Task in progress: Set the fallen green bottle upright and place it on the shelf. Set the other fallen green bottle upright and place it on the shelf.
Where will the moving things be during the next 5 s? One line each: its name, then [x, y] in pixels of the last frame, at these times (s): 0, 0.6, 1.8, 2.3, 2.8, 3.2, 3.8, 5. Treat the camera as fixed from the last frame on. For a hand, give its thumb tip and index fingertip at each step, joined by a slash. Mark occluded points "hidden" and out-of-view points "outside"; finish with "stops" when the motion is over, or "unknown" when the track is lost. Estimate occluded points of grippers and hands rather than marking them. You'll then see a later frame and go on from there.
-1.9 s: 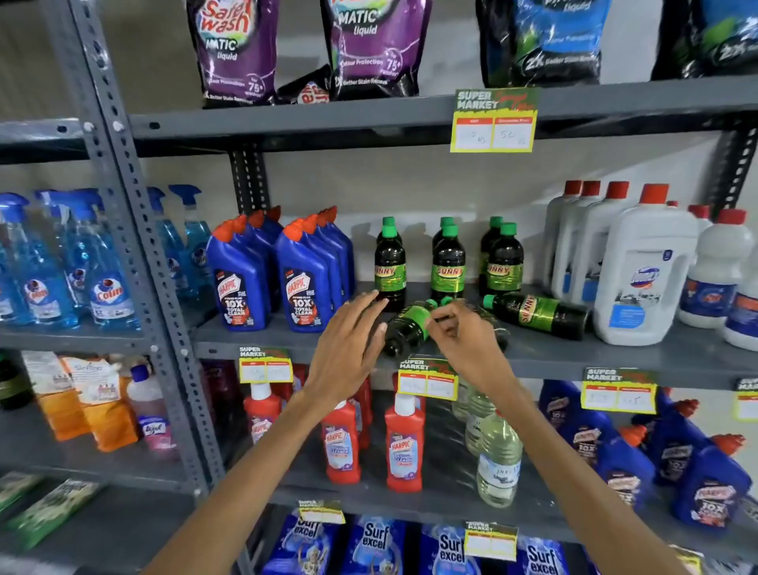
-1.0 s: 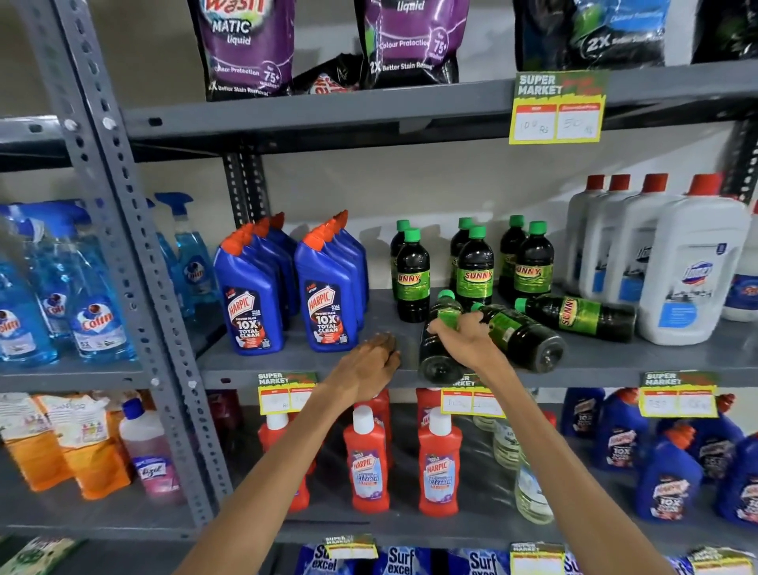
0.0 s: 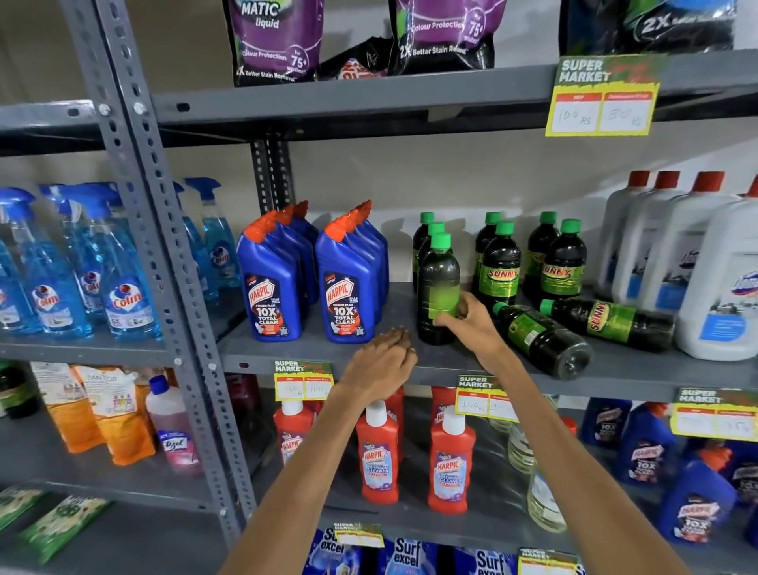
dark green Sunny bottle: [541, 339] [541, 339] [541, 339] [532, 339] [527, 283] [514, 294] [511, 294] [521, 295]
dark green Sunny bottle: [610, 322] [610, 322] [610, 322] [610, 322] [610, 322] [610, 322] [610, 322] [582, 319]
right hand: [432, 322]/[443, 298] [426, 328]/[456, 300] [470, 331]/[483, 301] [513, 357]/[545, 330] [520, 303]/[537, 284] [514, 323]/[517, 291] [506, 333]/[517, 307] [615, 345]/[588, 303]

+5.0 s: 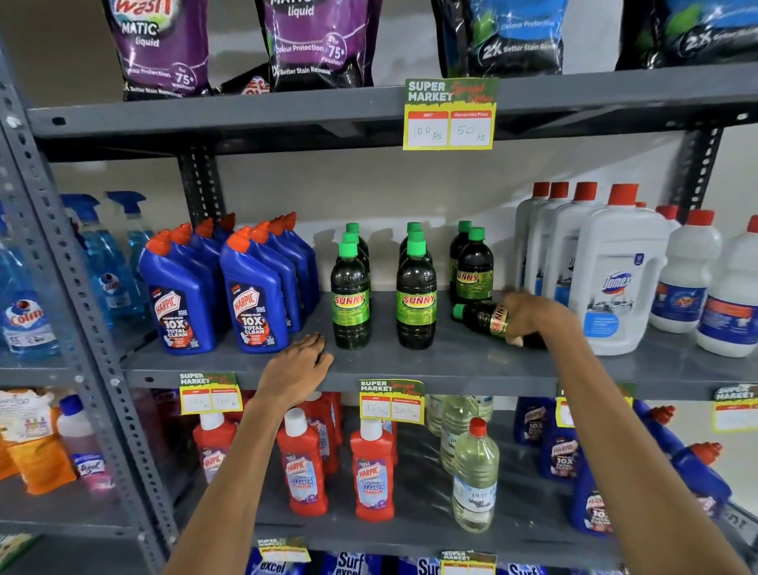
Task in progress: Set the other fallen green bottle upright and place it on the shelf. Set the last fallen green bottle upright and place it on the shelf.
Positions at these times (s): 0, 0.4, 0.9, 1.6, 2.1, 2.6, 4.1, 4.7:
dark green Sunny bottle: [349, 300] [349, 300] [349, 300] [349, 300] [349, 300] [349, 300] [349, 300] [365, 299]
dark green Sunny bottle: [416, 299] [416, 299] [416, 299] [416, 299] [432, 297] [435, 298] [438, 299] [432, 298]
dark green Sunny bottle: [502, 322] [524, 327] [500, 295] stops
left hand: [331, 349]/[326, 333] [349, 351]/[345, 337] [343, 350]/[339, 335] [372, 364]/[363, 341] [441, 345]/[424, 321] [446, 347]/[424, 322] [405, 347]/[381, 317] [369, 350]/[358, 319]
right hand: [523, 346]/[505, 307] [530, 356]/[540, 334] [477, 325]/[520, 293] [478, 341]/[513, 306] [481, 341]/[493, 314] [486, 340]/[509, 309] [464, 357]/[473, 330] [422, 341]/[432, 318]

